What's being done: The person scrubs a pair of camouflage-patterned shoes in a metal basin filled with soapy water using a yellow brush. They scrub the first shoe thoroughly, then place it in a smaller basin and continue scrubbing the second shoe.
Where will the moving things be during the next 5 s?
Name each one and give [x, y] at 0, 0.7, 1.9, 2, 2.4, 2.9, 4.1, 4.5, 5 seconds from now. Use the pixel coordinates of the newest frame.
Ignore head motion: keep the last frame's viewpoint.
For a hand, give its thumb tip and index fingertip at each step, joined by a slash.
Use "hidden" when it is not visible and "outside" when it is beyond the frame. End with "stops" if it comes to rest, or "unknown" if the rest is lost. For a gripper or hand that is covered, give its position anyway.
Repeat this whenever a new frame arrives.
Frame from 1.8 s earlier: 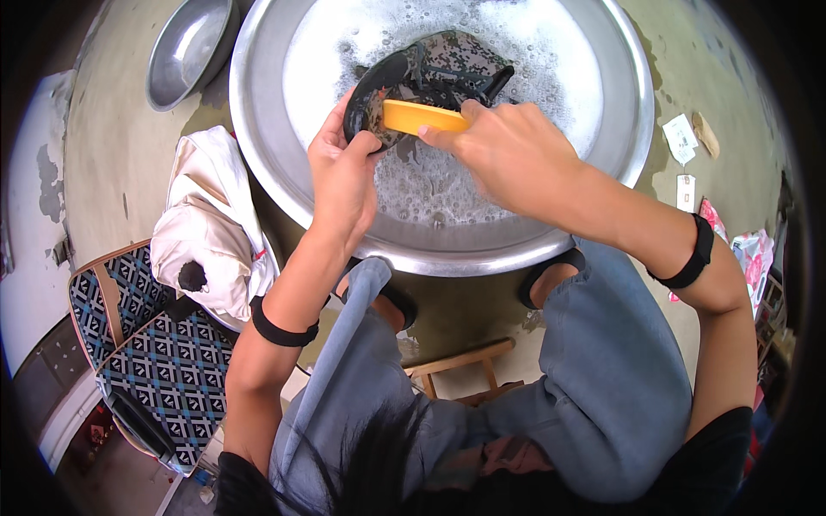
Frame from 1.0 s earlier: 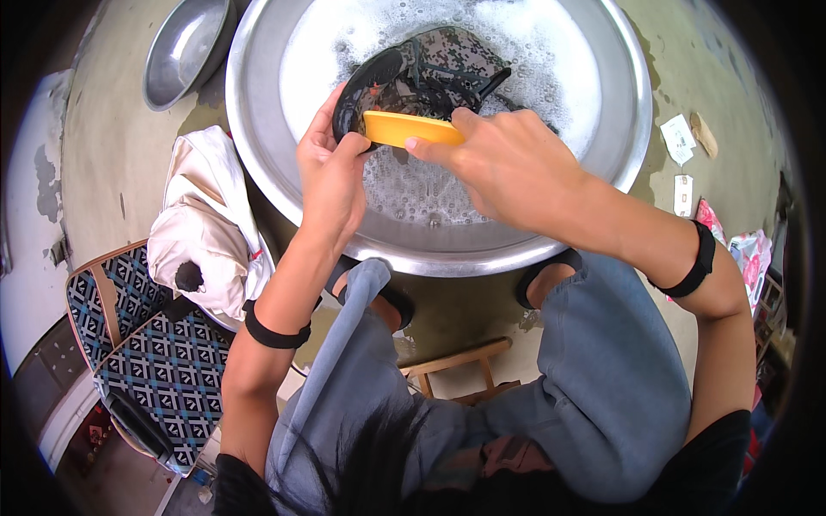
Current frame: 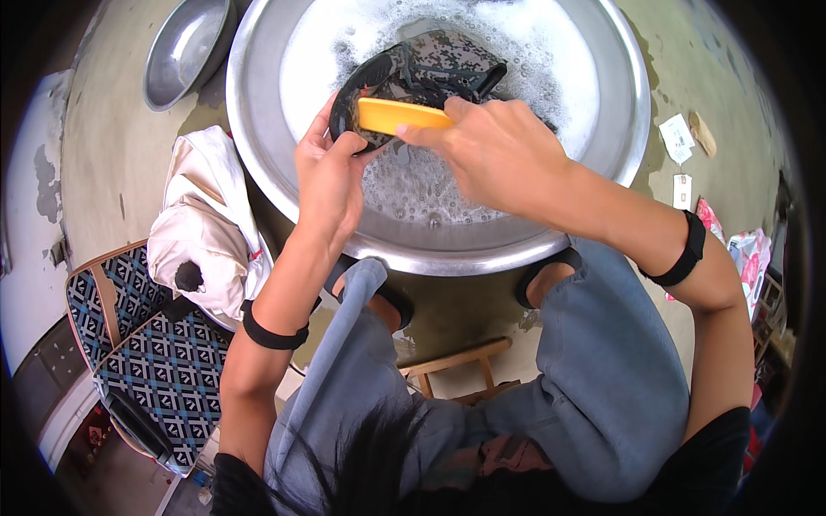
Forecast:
camouflage shoe: [413, 75] [415, 72] [427, 87] [430, 86] [417, 89] [389, 86] [418, 98] [444, 76] [438, 67]
yellow scrub brush: [407, 119] [419, 111] [436, 129] [438, 126] [479, 93] [477, 73] [506, 87] [493, 65] [496, 72]
left hand: [364, 135]/[358, 95] [364, 137]/[357, 98] [385, 149]/[376, 147] [393, 141]/[381, 143] [388, 131]/[385, 114] [357, 147]/[360, 114] [390, 160]/[392, 94] [458, 145]/[446, 74] [429, 146]/[446, 78]
right hand: [464, 149]/[417, 129] [467, 139]/[424, 124] [464, 148]/[456, 146] [468, 146]/[456, 142] [497, 114]/[478, 99] [504, 106]/[468, 75] [525, 104]/[507, 80] [508, 88]/[492, 71] [492, 95]/[484, 82]

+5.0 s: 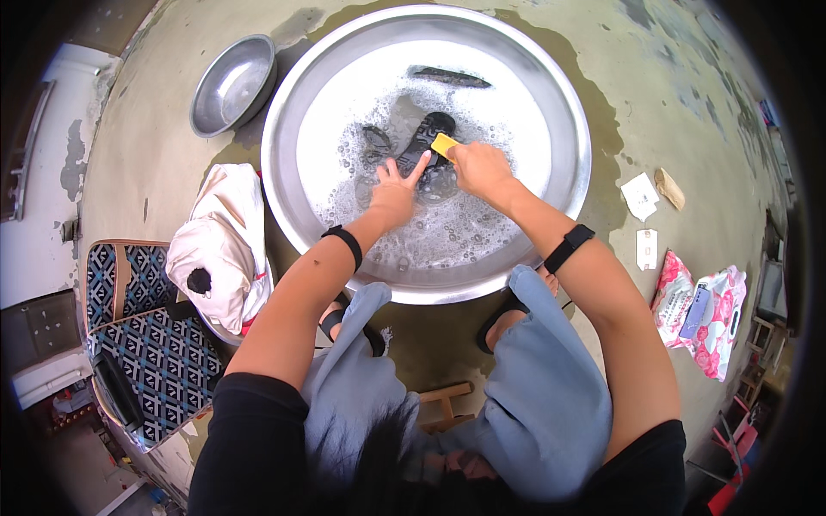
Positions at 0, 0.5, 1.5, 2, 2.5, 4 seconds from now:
camouflage shoe: [423, 143] [415, 101] [411, 172] [450, 150] [439, 132] [451, 163]
yellow scrub brush: [449, 148] [523, 119] [479, 251] [455, 249] stops
left hand: [411, 208]/[428, 153] [432, 107]/[418, 87] [428, 180]/[417, 165] [486, 232]/[443, 153] [452, 275]/[406, 159] [483, 269]/[437, 166]
right hand: [460, 167]/[455, 157] [513, 131]/[510, 109] [471, 220]/[469, 204] [511, 86]/[446, 114] [512, 60]/[434, 75] [494, 115]/[449, 118]

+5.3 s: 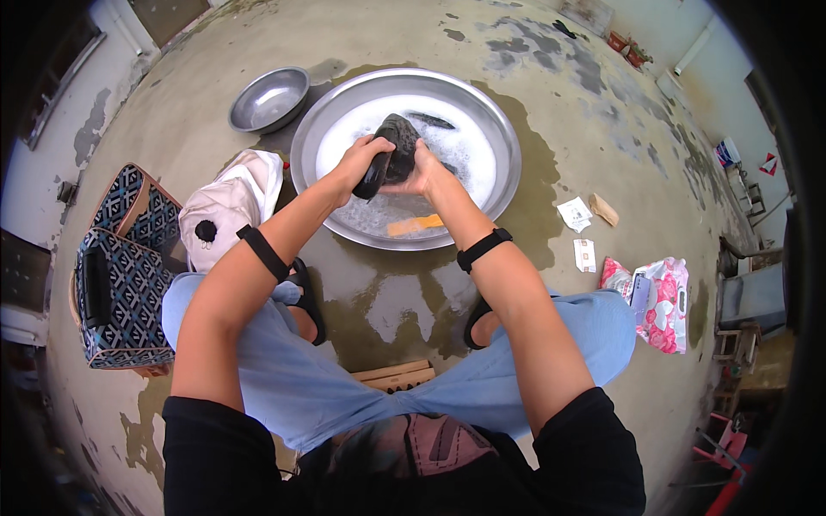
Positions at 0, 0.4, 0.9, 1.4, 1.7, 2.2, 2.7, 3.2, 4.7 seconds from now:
camouflage shoe: [388, 154] [412, 155] [413, 163] [389, 162] [322, 105] [280, 106] stops
yellow scrub brush: [414, 224] [414, 224] [414, 224] [414, 224] [414, 224] [414, 224] [421, 228] [449, 159] [383, 162]
camouflage shoe: [372, 156] [372, 156] [372, 156] [372, 156] [372, 156] [372, 156] [372, 156] [372, 156] [371, 187]
left hand: [390, 145]/[391, 151] [419, 193]/[396, 145] [423, 190]/[395, 148] [361, 151]/[363, 155] [291, 112]/[302, 114] [326, 135]/[312, 131] [364, 205]/[365, 192] [383, 205]/[367, 211] [365, 214]/[370, 216]
right hand: [418, 136]/[383, 150] [433, 133]/[400, 128] [428, 146]/[405, 140] [425, 149]/[418, 159] [441, 169]/[435, 170] [428, 197]/[426, 197] [429, 245]/[423, 231] [471, 173]/[455, 168] [400, 186]/[389, 179]

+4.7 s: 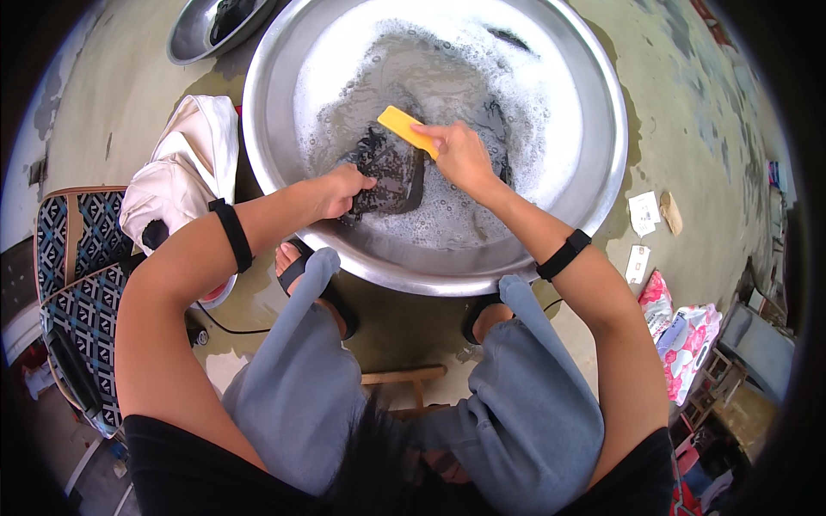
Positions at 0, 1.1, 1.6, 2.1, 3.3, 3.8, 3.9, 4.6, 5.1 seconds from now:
yellow scrub brush: [412, 132] [447, 135] [399, 120] [386, 140] [421, 122] [414, 124] [417, 138] [420, 220] [420, 213]
camouflage shoe: [387, 168] [395, 185] [400, 189] [398, 195] [402, 194] [400, 197] [400, 197] [405, 201] [406, 212]
left hand: [375, 180]/[382, 178] [383, 174]/[403, 193] [387, 173]/[394, 194] [385, 180]/[390, 199] [393, 187]/[390, 211] [391, 188]/[388, 212] [390, 189]/[388, 212] [398, 196]/[392, 220] [398, 198]/[389, 216]
right hand: [434, 147]/[415, 132] [457, 150]/[452, 130] [414, 137]/[405, 123] [410, 156]/[399, 138] [428, 137]/[423, 120] [423, 146]/[417, 127] [426, 159]/[418, 137] [437, 232]/[428, 204] [436, 225]/[428, 198]

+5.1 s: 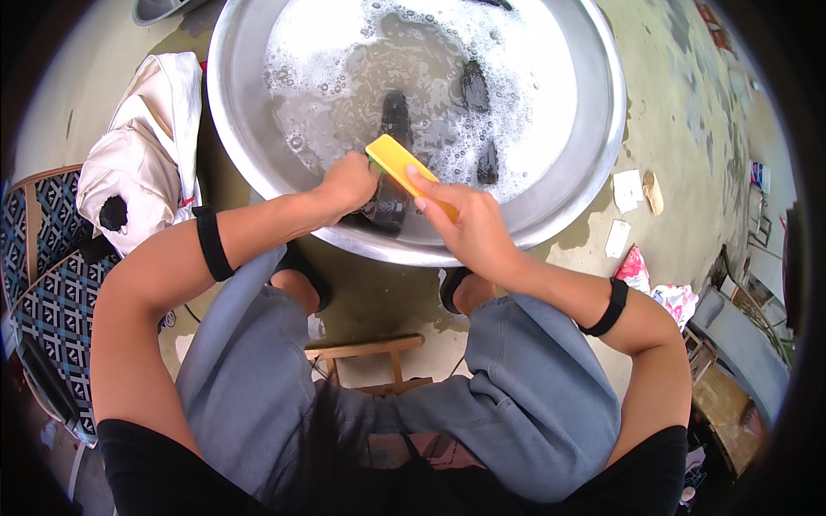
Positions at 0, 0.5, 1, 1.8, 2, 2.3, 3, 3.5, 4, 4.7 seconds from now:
yellow scrub brush: [412, 175] [418, 188] [416, 183] [443, 71] [441, 118] [420, 109] [397, 166] [388, 131] [378, 120] [402, 149]
camouflage shoe: [390, 174] [392, 163] [394, 166] [380, 147] [365, 144] [365, 154] [357, 155] [360, 162] [361, 164] [365, 168]
left hand: [377, 159]/[366, 178] [379, 159]/[367, 180] [379, 158]/[366, 183] [351, 117]/[340, 154] [346, 113]/[340, 138] [368, 165]/[366, 169] [361, 177]/[363, 163] [365, 179]/[369, 164] [369, 184]/[363, 182] [369, 183]/[374, 185]
right hand: [423, 188]/[414, 160] [434, 203]/[423, 175] [427, 204]/[419, 176] [446, 93]/[447, 80] [445, 151]/[437, 120] [421, 143]/[412, 111] [415, 209]/[395, 169] [405, 177]/[386, 139] [396, 161]/[378, 126] [419, 188]/[396, 150]

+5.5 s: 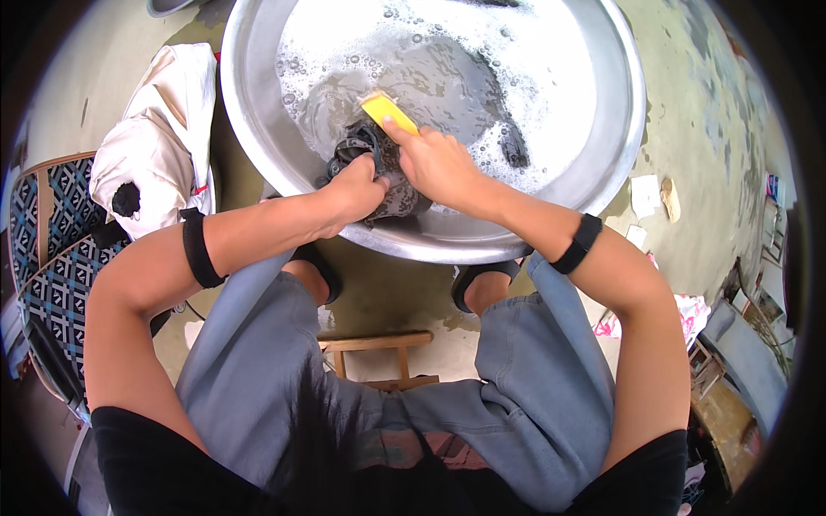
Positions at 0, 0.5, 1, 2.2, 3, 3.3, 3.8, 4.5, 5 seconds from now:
yellow scrub brush: [394, 120] [393, 108] [487, 85] [463, 79] [477, 83] [476, 89] [451, 116] [440, 130] [461, 89]
camouflage shoe: [378, 168] [387, 166] [425, 148] [412, 127] [414, 127] [414, 133] [396, 138] stops
left hand: [389, 180]/[393, 175] [392, 180]/[393, 180] [403, 165]/[413, 158] [404, 125]/[393, 139] [398, 122]/[391, 137] [427, 151]/[411, 143] [407, 142]/[401, 147] stops
right hand: [412, 160]/[390, 126] [406, 136]/[388, 108] [480, 109]/[483, 84] [464, 121]/[458, 85] [469, 123]/[462, 94] [476, 122]/[471, 96] [462, 141]/[454, 111] [454, 149]/[443, 117] [462, 125]/[453, 96]

